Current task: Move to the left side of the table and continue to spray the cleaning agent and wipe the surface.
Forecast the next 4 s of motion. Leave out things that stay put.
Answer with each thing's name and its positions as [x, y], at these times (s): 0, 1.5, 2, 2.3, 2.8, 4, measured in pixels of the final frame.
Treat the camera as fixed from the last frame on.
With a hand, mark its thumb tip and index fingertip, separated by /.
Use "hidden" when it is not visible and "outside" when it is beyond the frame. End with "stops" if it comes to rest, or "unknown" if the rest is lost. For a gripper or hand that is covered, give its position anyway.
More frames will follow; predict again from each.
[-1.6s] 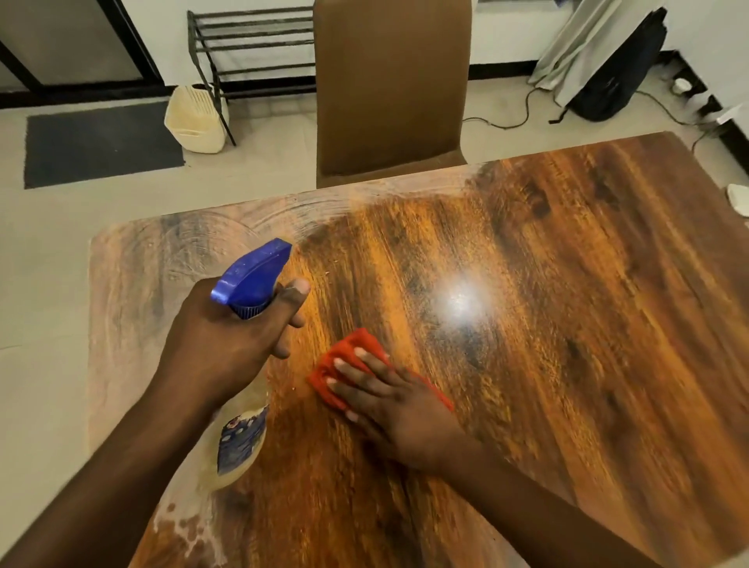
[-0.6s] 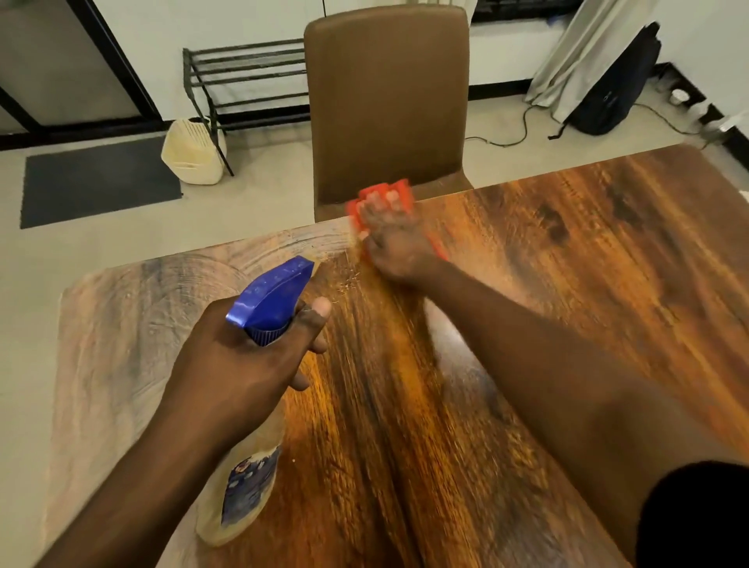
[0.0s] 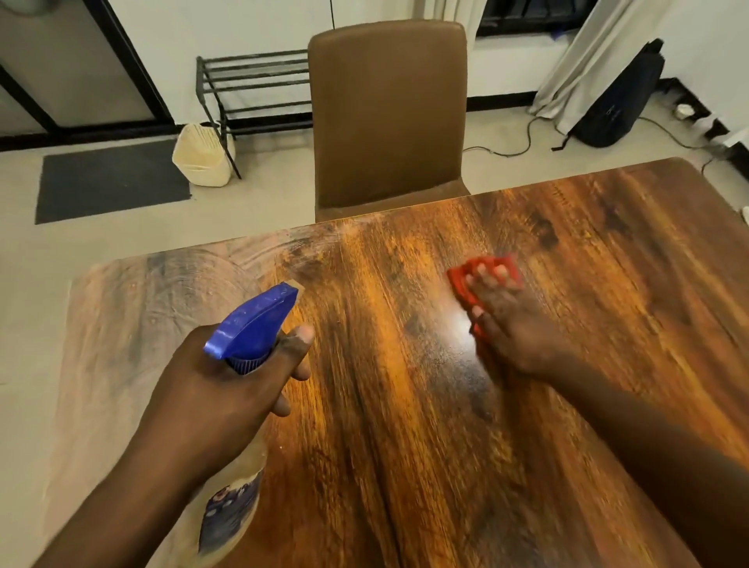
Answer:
spray bottle with blue trigger head: [248, 347] outside outside outside outside outside
red cleaning rag: [485, 285] [390, 336] [202, 272] [124, 465] [343, 341] [196, 350]
left hand: [309, 309]/[311, 331] outside outside outside outside outside
right hand: [477, 308]/[473, 273] [375, 364]/[381, 321] [182, 303]/[186, 264] [118, 535]/[84, 480] [319, 360]/[337, 321] [181, 375]/[182, 330]

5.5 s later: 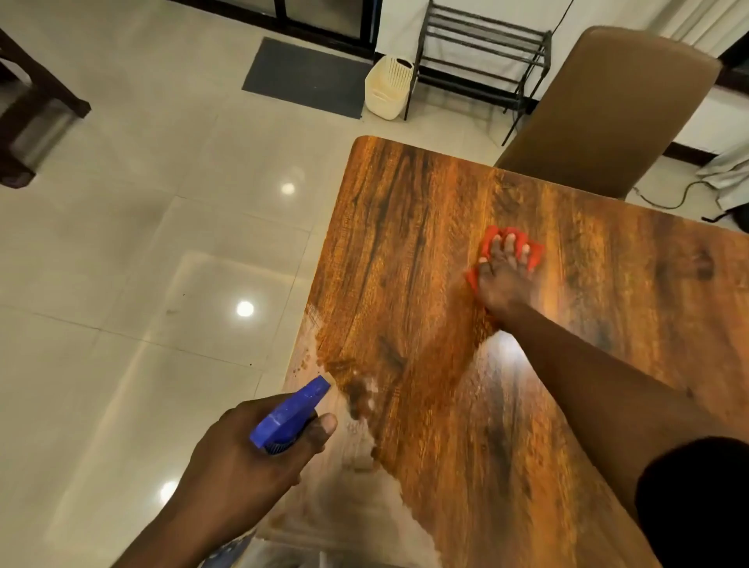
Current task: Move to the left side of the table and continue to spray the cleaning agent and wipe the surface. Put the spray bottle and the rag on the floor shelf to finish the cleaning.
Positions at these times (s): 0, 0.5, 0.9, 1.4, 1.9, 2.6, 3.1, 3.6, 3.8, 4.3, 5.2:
spray bottle with blue trigger head: [284, 429] [262, 505] outside outside outside outside outside [131, 500] [110, 513] [117, 539] outside
red cleaning rag: [506, 253] [382, 414] [517, 461] [340, 480] [530, 513] [271, 493] [412, 451] [357, 312] [312, 357] [347, 523] [432, 550]
left hand: [329, 410]/[312, 426] [313, 485]/[275, 520] outside outside outside outside [161, 563]/[168, 560] [188, 480]/[172, 503] [158, 497]/[156, 508] [174, 525]/[171, 532] outside
right hand: [484, 259]/[499, 237] [375, 455]/[365, 411] [505, 487]/[509, 441] [325, 525]/[319, 471] [513, 533]/[522, 484] [251, 548]/[238, 494] [422, 446]/[425, 402] [322, 323]/[327, 287] [269, 387]/[253, 344] outside/[275, 555] [452, 567]/[471, 526]

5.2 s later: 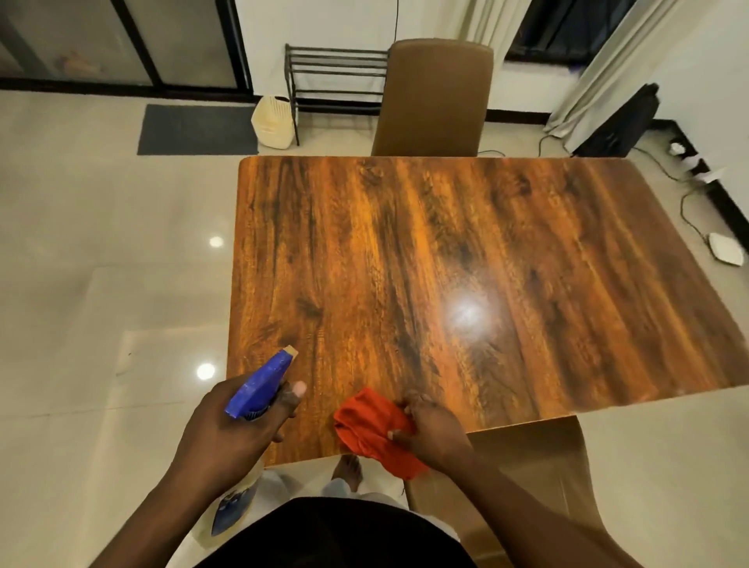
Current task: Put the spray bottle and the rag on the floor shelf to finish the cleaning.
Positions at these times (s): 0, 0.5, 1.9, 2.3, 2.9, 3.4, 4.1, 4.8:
spray bottle with blue trigger head: [256, 396] [224, 399] outside outside outside outside [259, 66] [275, 109]
red cleaning rag: [373, 430] [352, 439] [83, 155] [130, 44] outside outside [297, 50] [296, 52]
left hand: [295, 382]/[290, 403] [278, 378]/[264, 393] outside outside outside outside [267, 65]/[264, 66] [282, 111]/[278, 110]
right hand: [388, 432]/[399, 406] [356, 436]/[358, 434] [82, 145]/[127, 136] [131, 35]/[165, 37] outside outside [297, 47]/[303, 46] [301, 48]/[308, 50]

